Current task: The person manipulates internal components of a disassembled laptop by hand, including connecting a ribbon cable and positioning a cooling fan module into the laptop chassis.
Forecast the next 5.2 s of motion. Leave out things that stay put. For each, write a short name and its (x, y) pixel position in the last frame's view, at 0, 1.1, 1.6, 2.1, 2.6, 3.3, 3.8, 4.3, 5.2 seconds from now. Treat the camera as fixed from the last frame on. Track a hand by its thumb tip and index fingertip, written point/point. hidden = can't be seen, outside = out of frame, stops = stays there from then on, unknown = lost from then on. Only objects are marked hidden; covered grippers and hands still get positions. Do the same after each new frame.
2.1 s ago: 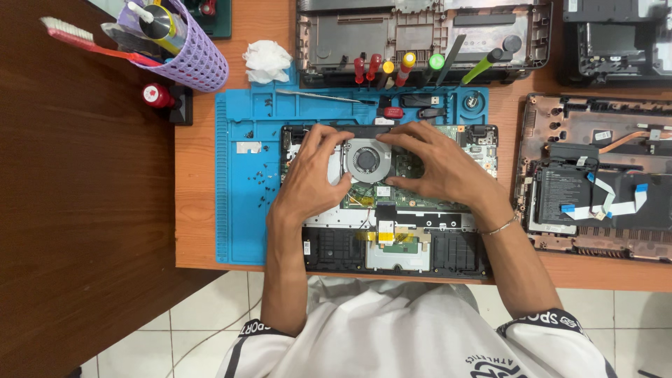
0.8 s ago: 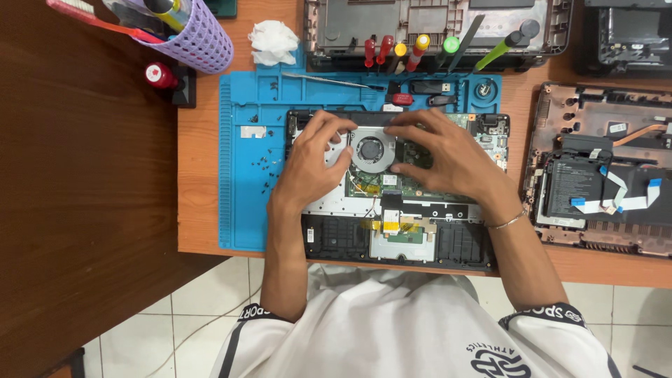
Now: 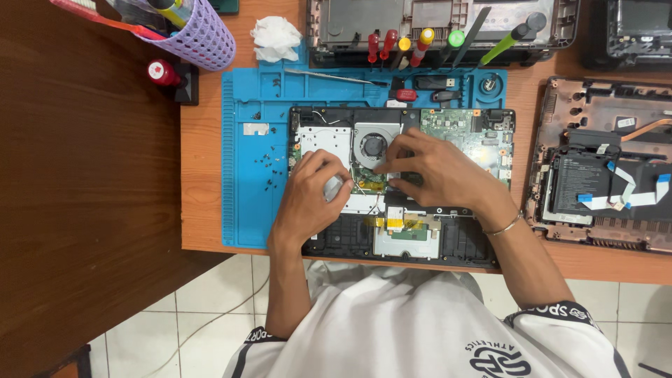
left hand: (349, 183)/(344, 183) (362, 196)/(365, 187) (359, 191)/(356, 182) (374, 192)/(369, 188) (376, 197)/(368, 185) (377, 189)/(370, 181) (362, 186)/(358, 181) (357, 184)/(353, 180) (363, 194)/(358, 182)
right hand: (395, 186)/(377, 175) (382, 193)/(377, 178) (383, 194)/(381, 182) (383, 194)/(380, 179) (390, 186)/(387, 177) (386, 188)/(385, 173) (388, 184)/(392, 176) (385, 197)/(383, 181) (381, 196)/(370, 172)

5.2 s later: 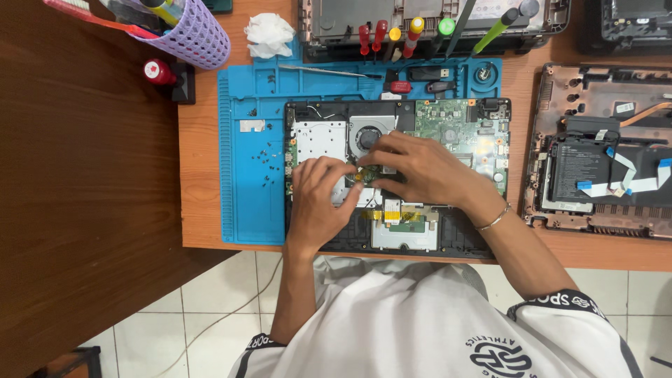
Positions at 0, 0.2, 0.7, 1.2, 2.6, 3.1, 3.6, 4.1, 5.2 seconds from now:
right hand: (377, 187)/(365, 163) (377, 187)/(361, 169) (384, 186)/(357, 173) (380, 182)/(361, 171) (377, 184)/(370, 172) (382, 180)/(371, 172) (387, 189)/(382, 181) (372, 190)/(372, 178) (376, 185)/(368, 172)

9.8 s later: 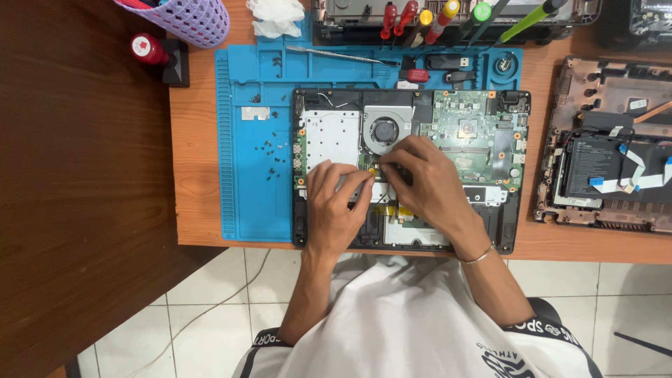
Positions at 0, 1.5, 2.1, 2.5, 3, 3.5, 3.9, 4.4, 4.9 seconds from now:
right hand: (385, 168)/(385, 161) (381, 172)/(384, 167) (384, 171)/(387, 162) (387, 170)/(383, 158) (381, 175)/(383, 166) (380, 174)/(383, 165) (382, 172)/(384, 163) (382, 170)/(385, 164) (387, 182)/(379, 168)

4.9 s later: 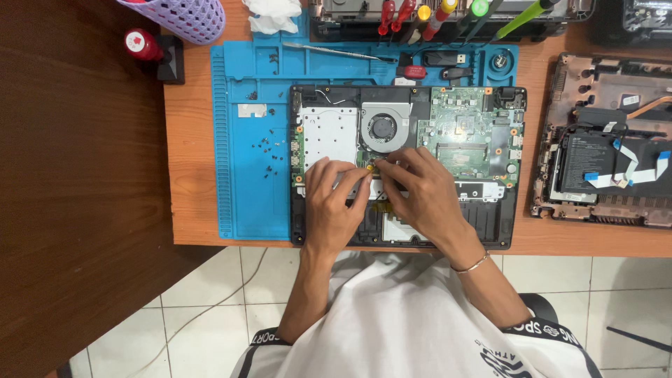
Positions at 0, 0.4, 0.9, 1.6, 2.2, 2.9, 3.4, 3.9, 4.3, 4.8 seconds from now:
right hand: (385, 177)/(378, 162) (382, 165)/(385, 159) (393, 172)/(382, 159) (395, 166)/(383, 157) (387, 160)/(388, 154) (386, 169)/(388, 159) (389, 174)/(387, 162) stops

